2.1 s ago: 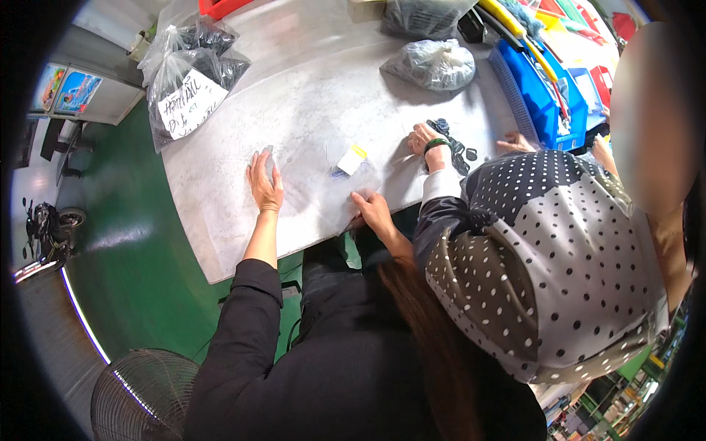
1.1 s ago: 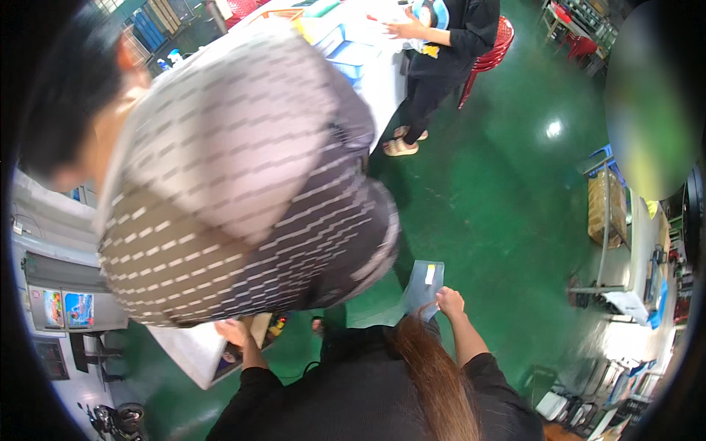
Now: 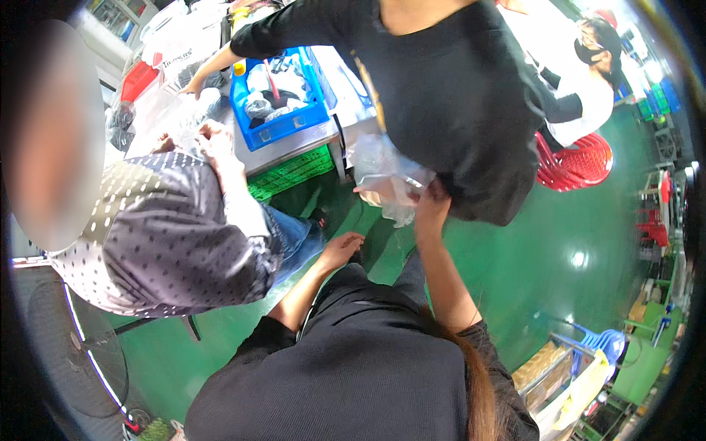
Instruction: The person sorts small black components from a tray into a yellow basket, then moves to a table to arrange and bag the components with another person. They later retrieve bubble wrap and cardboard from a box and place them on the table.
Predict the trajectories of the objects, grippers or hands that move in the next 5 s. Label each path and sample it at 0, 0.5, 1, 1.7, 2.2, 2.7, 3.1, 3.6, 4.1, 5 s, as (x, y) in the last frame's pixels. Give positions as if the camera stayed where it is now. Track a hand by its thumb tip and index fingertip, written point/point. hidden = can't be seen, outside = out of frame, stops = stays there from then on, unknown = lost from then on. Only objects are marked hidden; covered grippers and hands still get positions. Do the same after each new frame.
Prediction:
small clear bag with yellow-white label: hidden (464, 231) (535, 161) (619, 191) (611, 168) (605, 155) (601, 146) (588, 141) (585, 236) (468, 225)
yellow plastic basket: hidden hidden hidden (562, 47) (562, 47) (560, 41) (575, 79) (619, 158) (596, 252) (469, 266)
left hand: (357, 243)/(361, 241) (420, 249)/(419, 245) (536, 178)/(535, 151) (615, 157)/(616, 155) (587, 82)/(583, 79) (565, 56)/(560, 56) (581, 94)/(577, 94) (622, 190)/(617, 186) (600, 268)/(595, 267) (487, 299)/(480, 294)
right hand: (419, 182)/(414, 178) (481, 228)/(477, 224) (549, 177)/(545, 174) (631, 197)/(629, 195) (620, 173)/(618, 171) (616, 186)/(615, 188) (608, 148)/(607, 148) (591, 141)/(589, 141) (585, 220)/(582, 220) (453, 226)/(448, 223)

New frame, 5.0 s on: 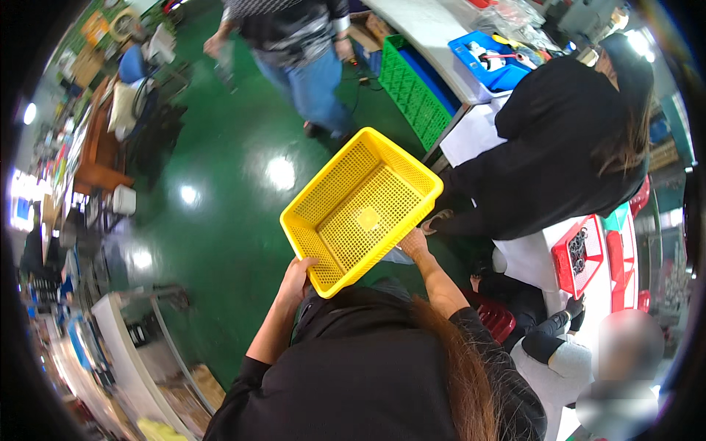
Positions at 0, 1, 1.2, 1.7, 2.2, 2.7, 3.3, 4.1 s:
small clear bag with yellow-white label: (397, 255) (387, 73) (380, 66) (345, 38) (342, 24) (333, 33) (360, 32) (354, 45)
yellow plastic basket: (362, 212) (430, 26) (435, 23) (423, 22) stops
left hand: (315, 260)/(320, 254) (419, 36)/(411, 39) (413, 32)/(411, 37) (341, 38)/(344, 36) (333, 26)/(335, 26) (325, 35)/(327, 35) (363, 36)/(365, 35) (359, 44)/(364, 45)
right hand: (394, 233)/(396, 230) (391, 77)/(390, 78) (380, 62)/(380, 62) (357, 36)/(356, 37) (386, 31)/(390, 28) (392, 36)/(393, 34) (396, 26)/(395, 23) (368, 27)/(367, 24)

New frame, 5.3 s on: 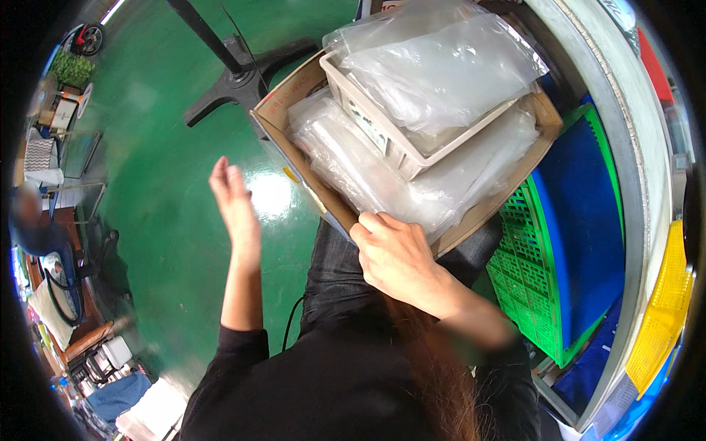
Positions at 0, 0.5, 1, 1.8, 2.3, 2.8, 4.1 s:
small clear bag with yellow-white label: hidden (176, 159) (256, 162) (435, 187) hidden hidden hidden
printed cardboard box of plastic bags: (406, 143) (406, 135) (453, 172) (453, 172) (400, 149) (406, 148) (273, 236)
beige slotted basket holding clear bags: (425, 94) (425, 94) (425, 94) (417, 69) (262, 228) stops
left hand: (233, 169)/(226, 163) (193, 183)/(195, 168) (270, 154)/(227, 117) (398, 186)/(429, 162) (279, 151)/(250, 140) (308, 204)/(298, 170) (197, 272)/(174, 269)
right hand: (366, 257)/(364, 242) (367, 258)/(368, 243) (412, 148)/(424, 138) (475, 81)/(489, 87) (531, 91)/(535, 86) (531, 84)/(532, 72) (398, 132)/(398, 119)

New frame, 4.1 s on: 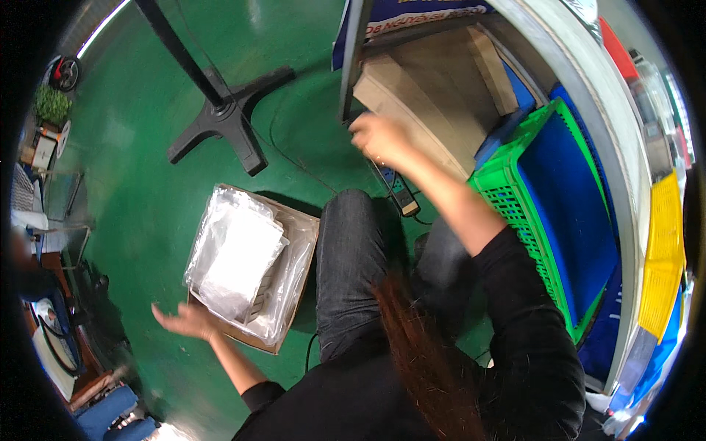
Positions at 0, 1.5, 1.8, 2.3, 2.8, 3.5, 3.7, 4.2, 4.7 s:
flattened brown cardboard sheet: (430, 99) (442, 104) (438, 112) (438, 114) (439, 121) (439, 117) (434, 115) (438, 109) (441, 101)
left hand: (185, 308)/(162, 307) (448, 130)/(457, 129) (426, 156)/(431, 161) (441, 162)/(435, 172) (419, 141)/(412, 142) (419, 136)/(414, 138) (417, 134)/(413, 134) (396, 140)/(386, 140) (438, 142)/(424, 145)
right hand: (358, 146)/(356, 133) (508, 103)/(518, 100) (495, 110)/(496, 109) (499, 117)/(505, 114) (498, 134)/(508, 133) (495, 132)/(503, 128) (472, 117)/(481, 93) (466, 139)/(470, 109) (479, 138)/(477, 115)

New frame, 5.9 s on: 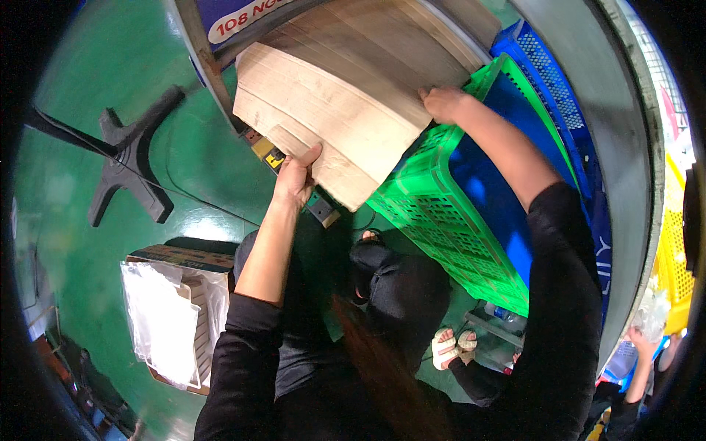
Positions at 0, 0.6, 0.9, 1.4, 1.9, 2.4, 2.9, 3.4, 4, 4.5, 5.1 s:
printed cardboard box of plastic bags: (180, 318) (180, 318) (180, 318) (180, 318) (194, 318) (173, 323) (191, 311) (281, 189) (364, 87) (392, 61) (385, 59)
left hand: (320, 143)/(316, 136) (342, 151)/(336, 150) (325, 166)/(318, 167) (146, 386)/(138, 384) (208, 378)/(208, 377) (183, 393)/(181, 391) (136, 401)/(138, 393) (112, 273)/(115, 258) (255, 100)/(255, 112) (332, 60)/(319, 70) (354, 53)/(305, 54)
right hand: (439, 114)/(423, 98) (411, 119)/(417, 109) (368, 146)/(382, 124) (212, 239)/(206, 218) (209, 256)/(208, 250) (197, 251)/(196, 245) (310, 186)/(316, 165) (464, 85)/(463, 62) (497, 65)/(502, 53) (487, 39)/(493, 29) (490, 50)/(497, 39)

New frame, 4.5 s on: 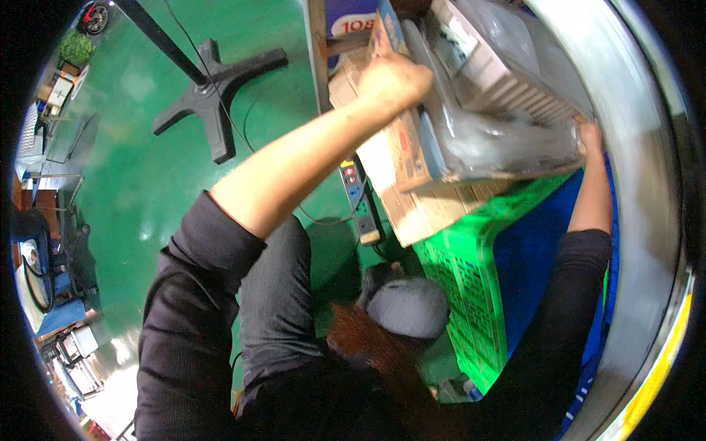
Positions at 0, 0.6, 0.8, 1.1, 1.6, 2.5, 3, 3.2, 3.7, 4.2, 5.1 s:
large crumpled clear bag with white label: hidden hidden hidden (585, 431) (585, 431) (585, 431) (590, 419) (591, 439) (573, 422) (586, 431) (616, 372)
left hand: (415, 75)/(401, 81) (441, 77)/(394, 62) (445, 77)/(382, 46) (366, 96)/(342, 78) outside (669, 304)/(671, 260) unknown
right hand: (580, 120)/(588, 111) (579, 131)/(589, 123) (572, 144)/(585, 134) (481, 250)/(506, 241) outside outside/(596, 440) (589, 440)/(577, 430) outside outside outside (573, 440)/(569, 439)

